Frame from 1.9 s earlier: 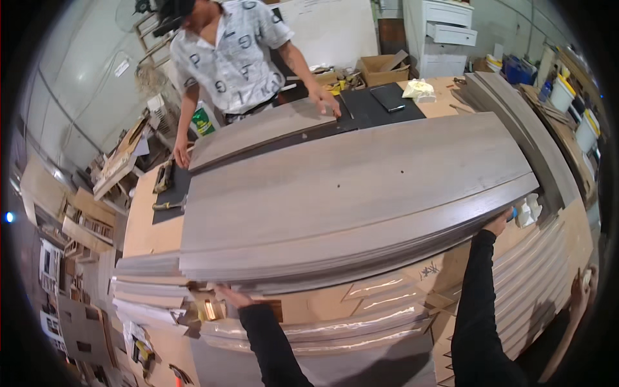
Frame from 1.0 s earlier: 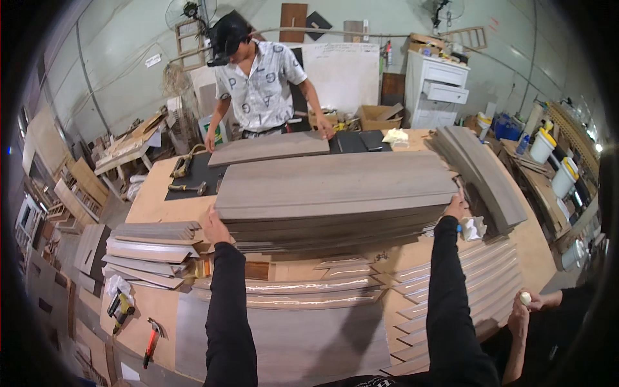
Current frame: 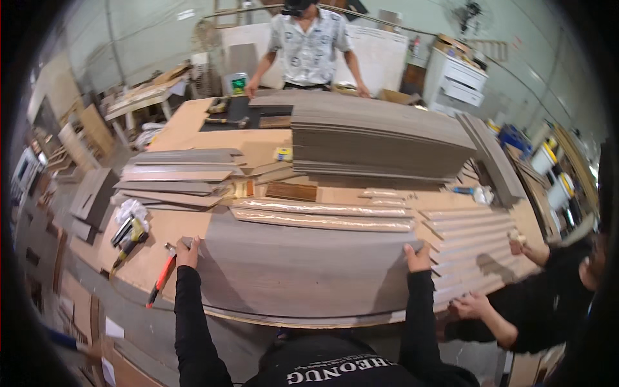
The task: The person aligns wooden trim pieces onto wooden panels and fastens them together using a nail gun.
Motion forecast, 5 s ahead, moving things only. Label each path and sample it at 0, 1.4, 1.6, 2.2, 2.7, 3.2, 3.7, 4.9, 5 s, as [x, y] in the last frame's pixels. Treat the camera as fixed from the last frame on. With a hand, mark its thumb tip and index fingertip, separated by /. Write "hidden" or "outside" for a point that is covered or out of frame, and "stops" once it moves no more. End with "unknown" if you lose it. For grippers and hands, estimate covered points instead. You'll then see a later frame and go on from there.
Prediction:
long mitred trim strip: [322, 223] [322, 223] [322, 223] [333, 236] [327, 235] [329, 220] [342, 304] stops
left hand: [199, 236]/[186, 236] [231, 223]/[226, 203] [238, 227]/[233, 209] [238, 250]/[239, 236] [210, 262]/[213, 248] [255, 214]/[272, 205] [253, 293]/[266, 276] [257, 308]/[265, 289] [257, 306]/[265, 289]
right hand: [410, 247]/[423, 240] [385, 268]/[408, 256] unknown

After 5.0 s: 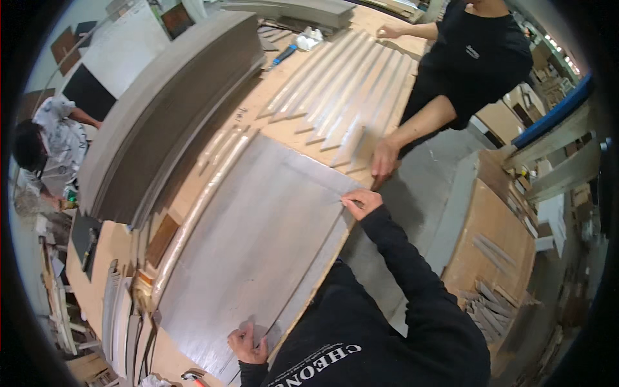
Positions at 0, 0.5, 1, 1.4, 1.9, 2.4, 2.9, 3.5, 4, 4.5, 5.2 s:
long mitred trim strip: [196, 213] [196, 213] [196, 213] [196, 213] [196, 213] [196, 213] [196, 213] [196, 213] [196, 213] [199, 220] [240, 258]
short mitred trim piece: [211, 146] [211, 146] [196, 172] [225, 238] [297, 270] [282, 206] [327, 197] [316, 194] [308, 186] stops
left hand: [265, 339]/[249, 326] [208, 179]/[204, 167] [199, 206]/[191, 189] [256, 276]/[221, 245] [253, 280]/[262, 255] [272, 236]/[273, 199] [307, 204]/[321, 192] [316, 263]/[303, 234] [300, 251]/[282, 226] [207, 231]/[193, 222] [224, 326]/[243, 312]
right hand: [347, 201]/[347, 199] [359, 205]/[358, 196] [318, 205]/[312, 189] [252, 260]/[244, 231] [317, 287]/[288, 272] [316, 241]/[309, 232] [343, 207]/[341, 201] [337, 202]/[337, 200] [344, 201]/[344, 196] [277, 209]/[273, 195] [276, 241]/[228, 255]

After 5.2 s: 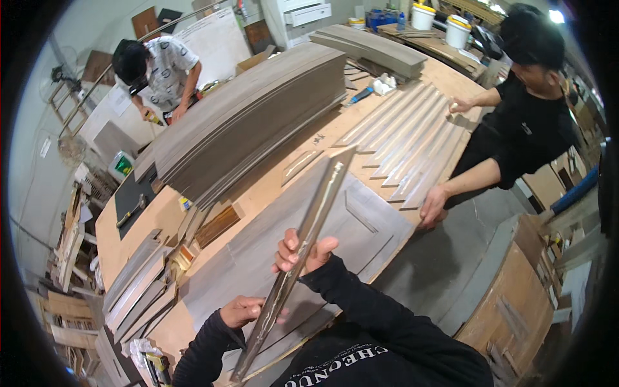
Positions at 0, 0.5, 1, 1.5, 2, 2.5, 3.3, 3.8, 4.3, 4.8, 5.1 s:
grey wooden panel with two small holes: [302, 292] [302, 292] [302, 292] [302, 292] [302, 292] [302, 292] [302, 292] [302, 292] [302, 292] [302, 292] [283, 304]
long mitred trim strip: [302, 247] [293, 232] [302, 236] [303, 235] [253, 283] stops
short mitred trim piece: [302, 165] [302, 165] [302, 165] [302, 165] [302, 165] [282, 245] [233, 346] [223, 366] [218, 341] stops
left hand: [258, 307]/[277, 303] [259, 280]/[249, 262] [272, 277]/[264, 261] [275, 271]/[270, 253] [291, 162]/[289, 164] [290, 271]/[263, 260] [219, 373]/[240, 358] [230, 371]/[221, 365] [233, 351]/[218, 351] [229, 345]/[216, 346] [226, 354]/[223, 352]
right hand: [336, 241]/[290, 243] [361, 214]/[370, 201] [361, 218]/[368, 206] [363, 216]/[369, 204] [365, 222]/[372, 206] [288, 255]/[276, 247] [225, 349]/[217, 337] [225, 328]/[219, 307] [227, 312]/[218, 299] [232, 312]/[222, 297] [318, 244]/[325, 220]

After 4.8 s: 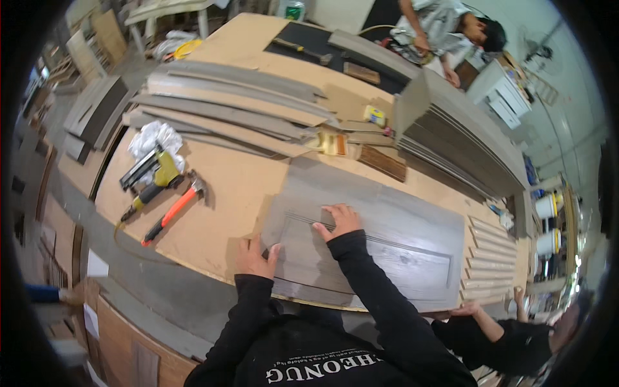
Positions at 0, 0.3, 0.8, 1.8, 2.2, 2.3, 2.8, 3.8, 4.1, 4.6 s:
grey wooden panel with two small holes: [379, 263] [371, 269] [372, 268] [323, 288] [309, 288] [310, 286] [315, 283] [360, 273] [359, 271] [339, 269]
long mitred trim strip: [353, 297] [350, 293] [341, 288] [392, 290] [390, 289] [391, 287] [391, 285] [394, 280] [391, 279] [391, 274]
long mitred trim strip: [379, 233] [377, 236] [375, 238] [320, 258] [311, 259] [312, 258] [315, 253] [358, 238] [356, 238] [339, 240]
short mitred trim piece: [454, 271] [452, 268] [444, 266] [434, 246] [430, 246] [430, 245] [432, 240] [449, 234] [447, 234] [440, 230]
short mitred trim piece: [273, 232] [260, 232] [250, 231] [280, 276] [282, 275] stops
yellow pneumatic nail gun: [155, 174] [155, 174] [155, 174] hidden hidden hidden hidden [141, 163] [134, 258] [238, 331]
left hand: [275, 246]/[258, 233] [250, 246]/[246, 239] [235, 239]/[231, 236] [289, 317]/[278, 305] [292, 317]/[280, 307] [293, 317]/[281, 307] [291, 316]/[282, 311] [141, 186]/[132, 167] [149, 280]/[137, 258] [245, 341]/[245, 326]
right hand: [319, 227]/[328, 208] [415, 255]/[436, 249] [439, 272]/[440, 272] [303, 313]/[295, 297] [303, 313]/[294, 302] stops

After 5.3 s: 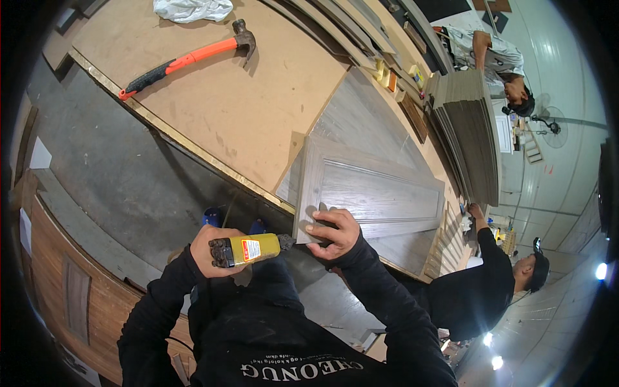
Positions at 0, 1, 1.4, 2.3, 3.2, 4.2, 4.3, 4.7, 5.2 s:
grey wooden panel with two small holes: [392, 198] [386, 199] [382, 206] [398, 230] [387, 225] [386, 240] [388, 241] [390, 239] [400, 231]
long mitred trim strip: [392, 228] [396, 228] [380, 239] [409, 247] [400, 243] [399, 257] [401, 258] [403, 256] [413, 248]
long mitred trim strip: [393, 167] [391, 168] [382, 174] [387, 211] [376, 202] [374, 220] [377, 220] [378, 220] [388, 214]
short mitred trim piece: [441, 202] [459, 215] [452, 208] [449, 202] [435, 191] [431, 208] [434, 208] [438, 205] [455, 189]
short mitred trim piece: [310, 186] [294, 175] [280, 213] [331, 273] [329, 257] [333, 278] [336, 278] [331, 270] [339, 282]
yellow pneumatic nail gun: [244, 250] [256, 54] [260, 58] stops
left hand: [249, 266]/[246, 247] [284, 110]/[294, 88] [292, 172]/[293, 163] [312, 268]/[307, 246] [332, 290]/[334, 282] [312, 260]/[313, 252] [312, 260]/[314, 253] [303, 260]/[302, 255] [323, 275]/[318, 259]
right hand: [313, 242]/[312, 228] [361, 231]/[385, 225] [377, 224]/[388, 228] [337, 280]/[344, 259] [357, 277]/[350, 268] [331, 296]/[350, 276] [340, 308]/[359, 290] [324, 278]/[342, 256] [328, 279]/[339, 262]

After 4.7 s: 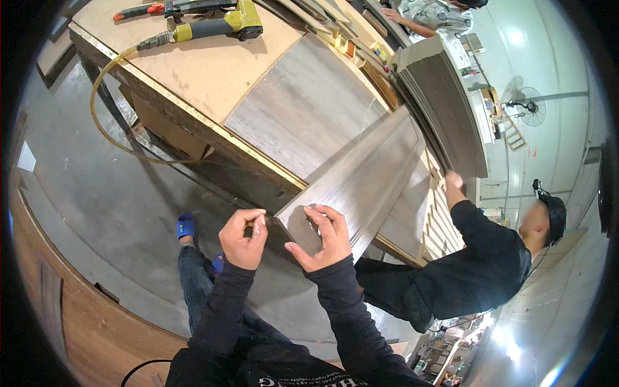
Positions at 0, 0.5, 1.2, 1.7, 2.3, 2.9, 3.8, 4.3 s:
grey wooden panel with two small holes: [368, 182] [379, 177] [386, 164] [382, 167] [379, 169] [380, 168] [348, 209] [338, 252]
long mitred trim strip: [389, 201] [400, 196] [402, 186] [400, 186] [398, 184] [399, 183] [372, 227] [367, 249]
long mitred trim strip: [348, 160] [360, 157] [368, 146] [365, 150] [362, 154] [362, 153] [328, 191] [307, 256]
short mitred trim piece: [413, 128] [430, 119] [433, 113] [426, 110] [421, 108] [423, 108] [398, 134] [349, 143]
short mitred trim piece: [300, 232] [314, 249] [314, 250] [316, 252] [315, 253] [316, 254] [294, 335] [347, 361]
yellow pneumatic nail gun: [221, 19] [221, 19] [226, 12] [219, 176] [238, 196] [241, 194] outside outside
left hand: [264, 220]/[263, 214] [292, 241]/[284, 220] [213, 28]/[225, 2] [197, 198]/[215, 165] [224, 215]/[235, 205] [223, 217]/[230, 201] [220, 35]/[240, 5] [339, 138]/[336, 122]
right hand: [293, 245]/[311, 211] [300, 248]/[308, 219] [290, 245]/[304, 222] [287, 248]/[307, 225] [290, 248]/[310, 228] [290, 250]/[310, 228] [290, 334]/[287, 330] [314, 364]/[322, 366]

